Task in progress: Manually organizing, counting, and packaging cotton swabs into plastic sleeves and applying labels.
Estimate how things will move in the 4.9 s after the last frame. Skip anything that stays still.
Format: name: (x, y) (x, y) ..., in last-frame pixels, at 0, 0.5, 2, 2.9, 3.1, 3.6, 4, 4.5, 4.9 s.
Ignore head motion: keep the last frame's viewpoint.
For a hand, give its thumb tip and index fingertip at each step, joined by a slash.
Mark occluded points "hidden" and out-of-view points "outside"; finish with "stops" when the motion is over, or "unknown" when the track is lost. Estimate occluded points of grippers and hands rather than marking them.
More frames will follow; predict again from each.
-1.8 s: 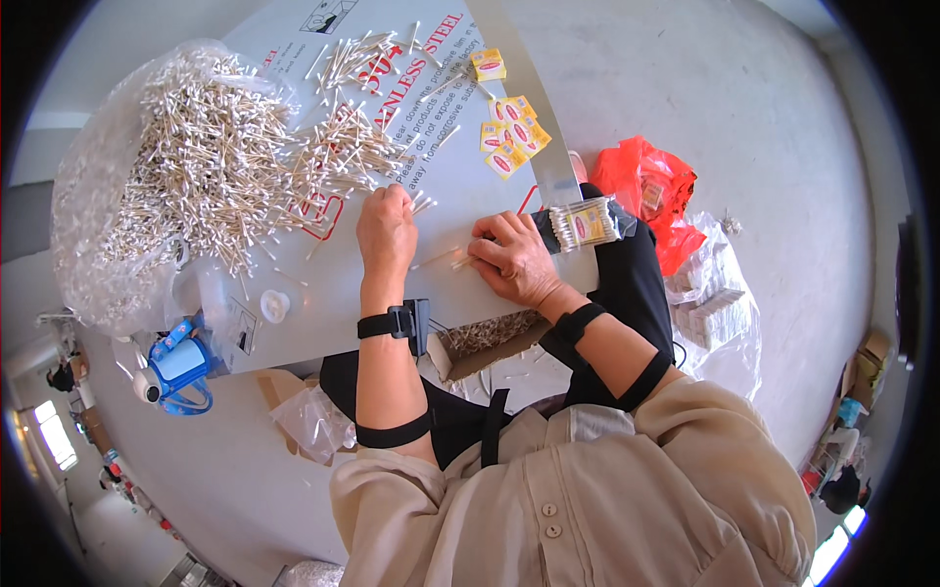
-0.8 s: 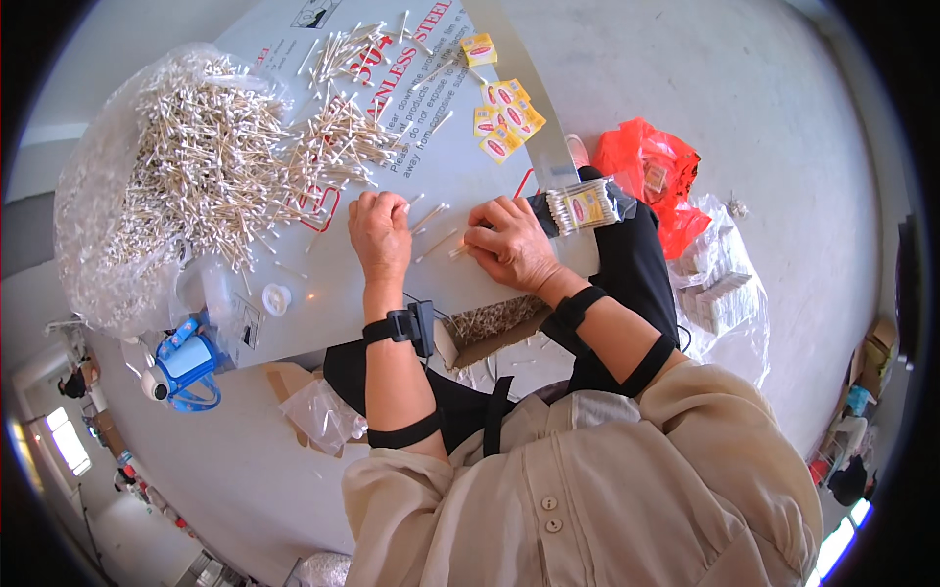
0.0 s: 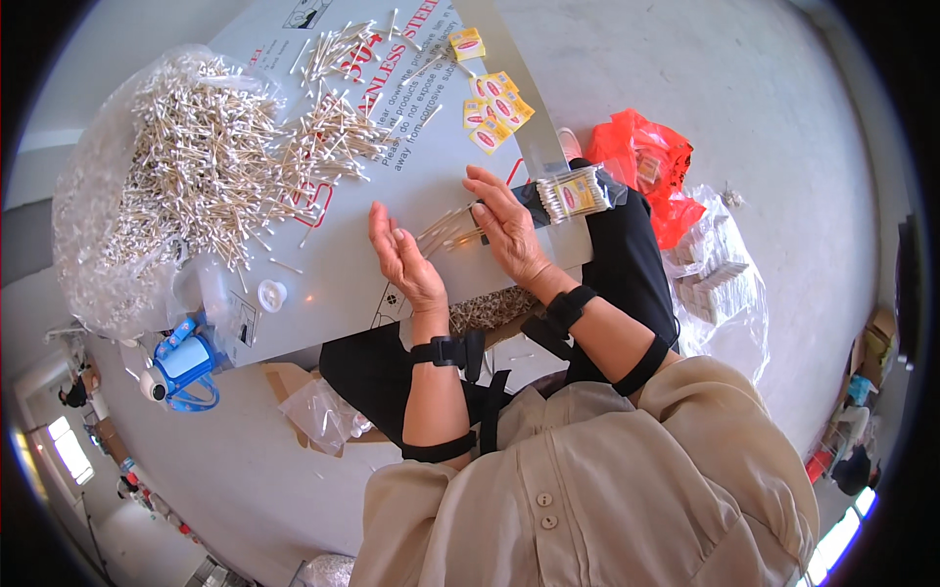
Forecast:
left hand: (396, 228)/(377, 204) (411, 217)/(399, 191) (376, 179)/(372, 165) (391, 144)/(391, 132) (388, 128)/(385, 128) (412, 220)/(402, 204) (409, 206)/(405, 203) (411, 168)/(406, 163) (417, 167)/(417, 164)

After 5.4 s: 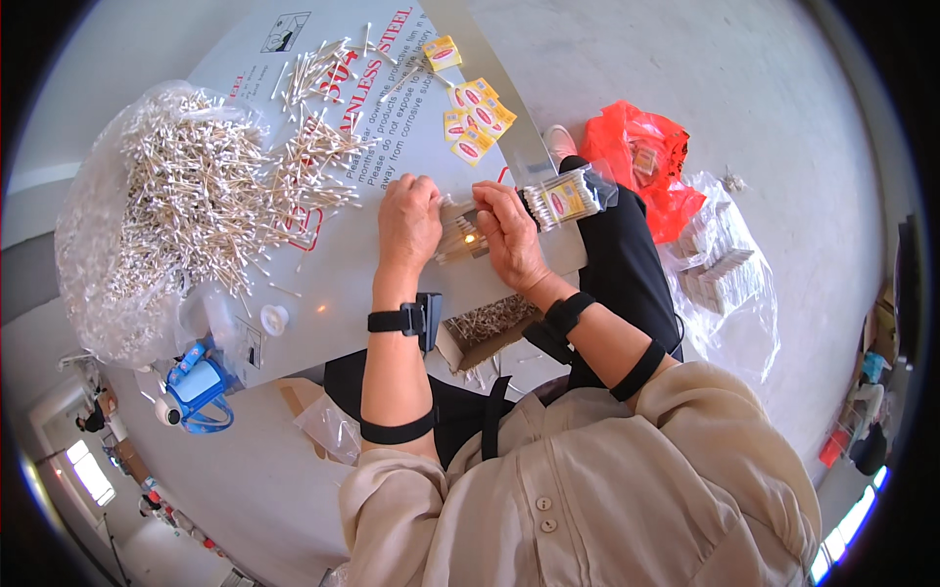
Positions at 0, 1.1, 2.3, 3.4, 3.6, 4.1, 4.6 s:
left hand: (433, 197)/(430, 194) (456, 230)/(415, 192) (479, 260)/(435, 215) (414, 228)/(388, 195) (407, 227)/(387, 194) (456, 250)/(400, 211) (488, 275)/(444, 227)
right hand: (481, 214)/(477, 193) (472, 186)/(461, 165) (505, 187)/(485, 168) (477, 200)/(465, 178) unknown

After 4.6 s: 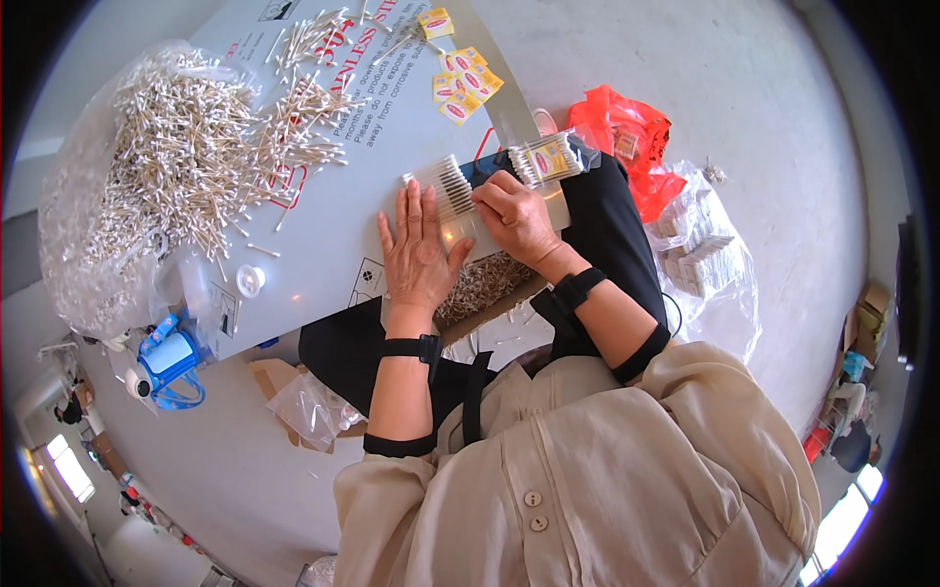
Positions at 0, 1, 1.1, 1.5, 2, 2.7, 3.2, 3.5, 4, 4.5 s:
pair of cotton swabs: hidden hidden hidden hidden hidden (429, 167) (429, 167) (419, 161) (419, 151) (419, 151)
right hand: (478, 202)/(480, 199) (479, 203)/(476, 196) (479, 200)/(477, 192) (475, 196)/(472, 184) (470, 181)/(467, 176) (460, 169)/(459, 166) (453, 178)/(454, 175) (439, 154)/(439, 150) (479, 221)/(454, 188) (487, 206)/(461, 177)

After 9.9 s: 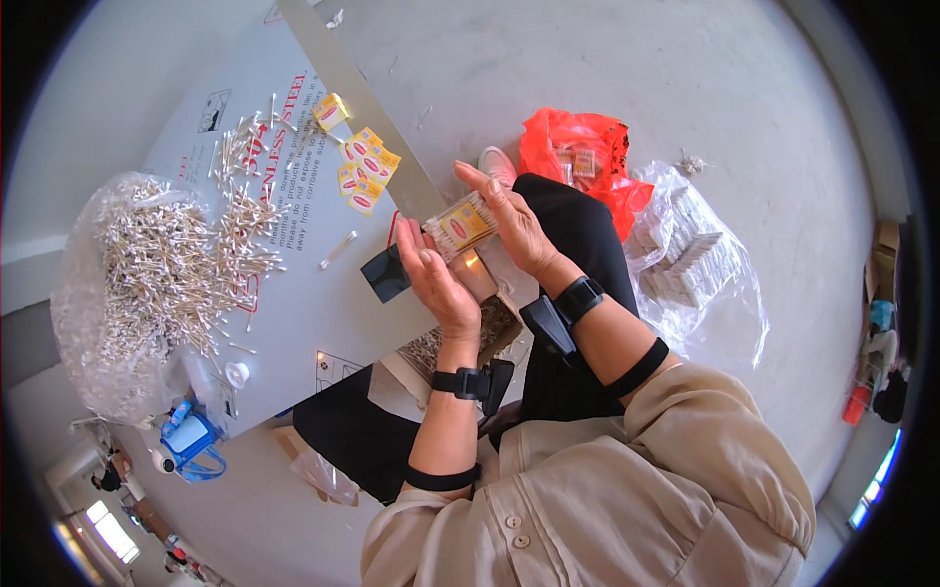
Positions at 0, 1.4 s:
right hand: (490, 182)/(457, 172) (475, 218)/(467, 207)

